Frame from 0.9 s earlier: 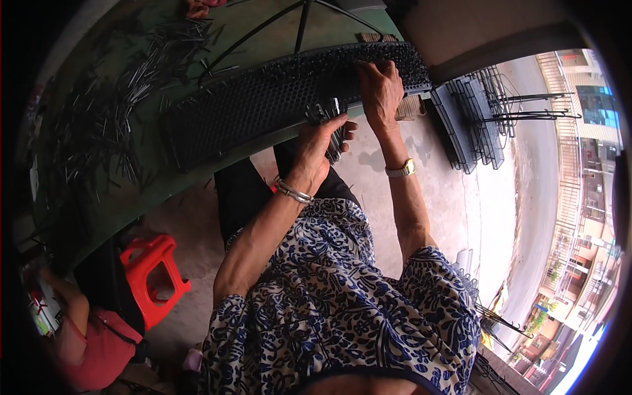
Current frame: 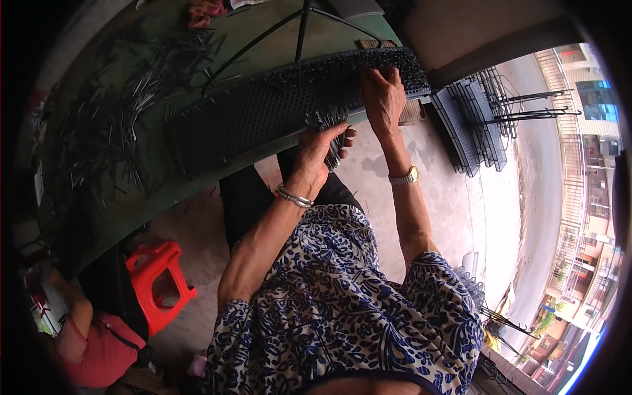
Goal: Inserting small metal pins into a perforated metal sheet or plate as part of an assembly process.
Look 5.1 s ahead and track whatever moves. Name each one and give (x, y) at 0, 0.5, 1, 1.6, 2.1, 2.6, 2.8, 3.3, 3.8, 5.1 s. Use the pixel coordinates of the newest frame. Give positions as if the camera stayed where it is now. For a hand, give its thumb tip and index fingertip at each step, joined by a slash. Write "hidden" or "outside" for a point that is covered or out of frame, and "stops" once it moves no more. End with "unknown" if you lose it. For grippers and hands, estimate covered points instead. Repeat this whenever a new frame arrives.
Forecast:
bundle of small dark metal pins: (331, 131) (327, 136) (331, 135) (334, 137) (333, 134) (333, 139) (335, 139) (331, 136) (331, 140) (338, 142)
left hand: (344, 124)/(345, 123) (343, 125)/(345, 124) (346, 124)/(347, 123) (347, 125)/(350, 127) (347, 123)/(349, 128) (348, 127)/(352, 130) (352, 130)/(355, 133) (343, 121)/(345, 122) (342, 123)/(342, 123) (351, 130)/(353, 131)
right hand: (365, 76)/(367, 76) (351, 116)/(350, 120) (389, 85)/(391, 84) (379, 82)/(378, 81) (368, 84)/(369, 79) (355, 122)/(353, 120) (361, 118)/(357, 120) (396, 92)/(395, 91) (382, 89)/(383, 87) (375, 89)/(377, 87)

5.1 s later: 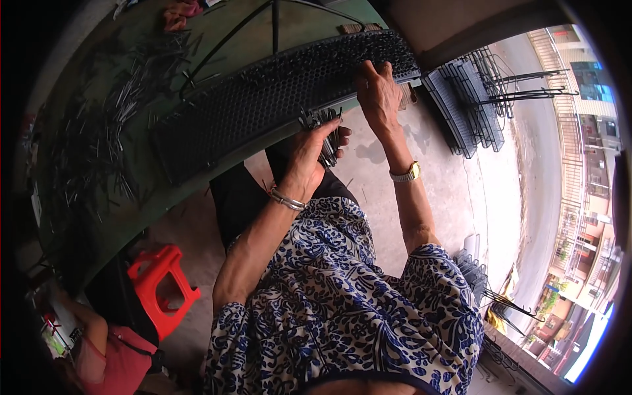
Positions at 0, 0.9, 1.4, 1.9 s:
right hand: (361, 75)/(363, 72) (362, 74)/(361, 67) (389, 83)/(389, 80) (381, 72)/(382, 70)

